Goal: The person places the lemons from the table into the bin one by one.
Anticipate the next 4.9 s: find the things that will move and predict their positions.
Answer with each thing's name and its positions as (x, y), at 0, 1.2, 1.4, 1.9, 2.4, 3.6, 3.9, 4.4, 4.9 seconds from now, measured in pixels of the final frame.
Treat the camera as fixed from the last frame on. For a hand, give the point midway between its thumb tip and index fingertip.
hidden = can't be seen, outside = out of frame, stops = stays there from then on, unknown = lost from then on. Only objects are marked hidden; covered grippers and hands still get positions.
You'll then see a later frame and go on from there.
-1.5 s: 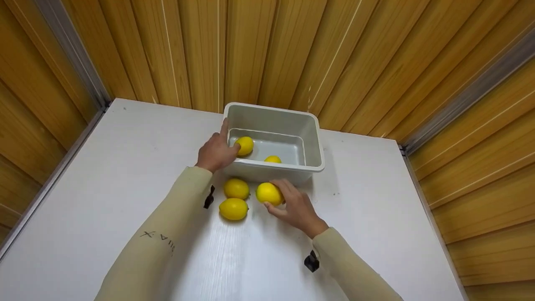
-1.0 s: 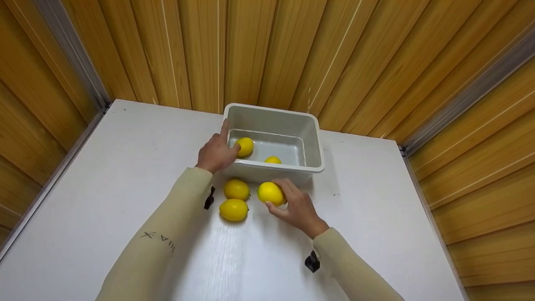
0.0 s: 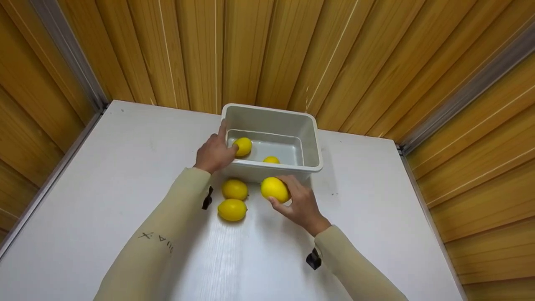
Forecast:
yellow lemon: (275, 190) (279, 184) (280, 183) (281, 178) (283, 173) (283, 163) (283, 160) (283, 156) (284, 154)
right hand: (277, 191) (281, 185) (282, 184) (284, 180) (285, 175) (286, 166) (286, 164) (287, 160) (287, 156)

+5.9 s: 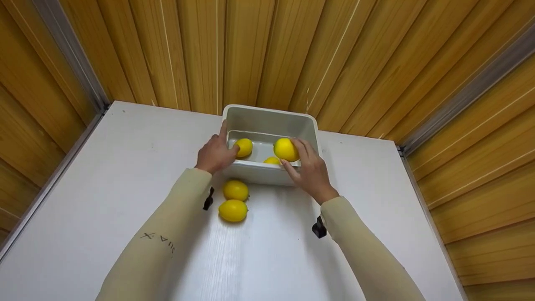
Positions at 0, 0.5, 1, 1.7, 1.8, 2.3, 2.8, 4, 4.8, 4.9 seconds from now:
yellow lemon: (287, 150) (285, 146) (284, 144) (270, 151) stops
right hand: (290, 153) (288, 149) (286, 147) (292, 147) (292, 148) (291, 153) (286, 159) (265, 183) (250, 199) (248, 201)

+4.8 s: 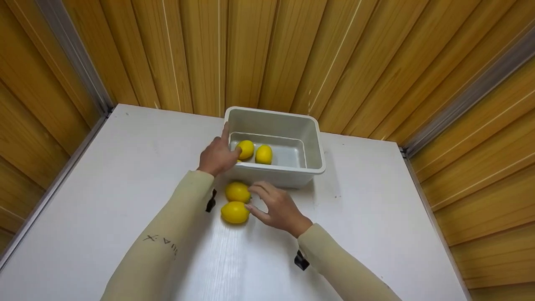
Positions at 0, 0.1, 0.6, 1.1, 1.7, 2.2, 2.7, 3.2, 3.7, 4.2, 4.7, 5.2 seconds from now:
yellow lemon: (235, 213) (235, 213) (235, 213) (235, 213) (235, 217) (235, 218) (237, 218) (241, 214) (248, 209) (253, 206) (261, 200) (267, 191)
right hand: (251, 201) (249, 204) (241, 211) (237, 215) (236, 220) (237, 221) (238, 220) (242, 217) (249, 212) (255, 208) (261, 204) (268, 195)

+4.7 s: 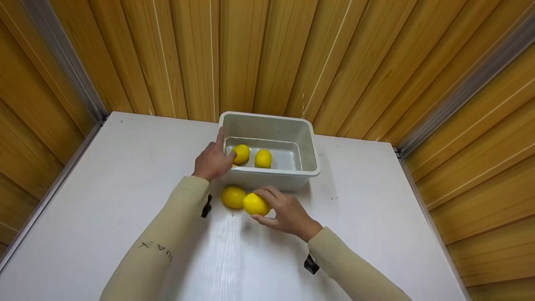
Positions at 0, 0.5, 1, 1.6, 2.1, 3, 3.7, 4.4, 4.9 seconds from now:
yellow lemon: (257, 204) (263, 195) (276, 179) (292, 163) (299, 156) (303, 154) (305, 152) (304, 151) (284, 160)
right hand: (257, 208) (264, 198) (276, 183) (291, 167) (298, 159) (298, 156) (300, 156) stops

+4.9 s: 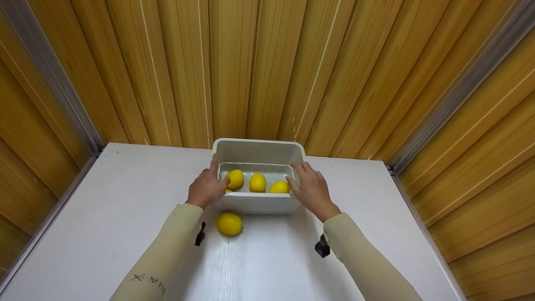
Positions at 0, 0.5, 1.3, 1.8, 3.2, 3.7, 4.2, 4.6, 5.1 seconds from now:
right hand: (292, 174) (287, 178) (272, 192) (262, 202) (239, 223) (234, 225) (230, 229) (230, 234) (231, 237)

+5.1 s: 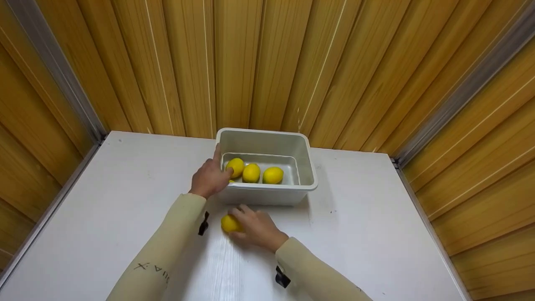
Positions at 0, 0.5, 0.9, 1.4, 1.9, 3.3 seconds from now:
yellow lemon: (234, 223) (236, 223) (242, 219) (249, 212) (260, 193) (276, 182)
right hand: (234, 227) (235, 224) (240, 222) (248, 214) (260, 196) (291, 175)

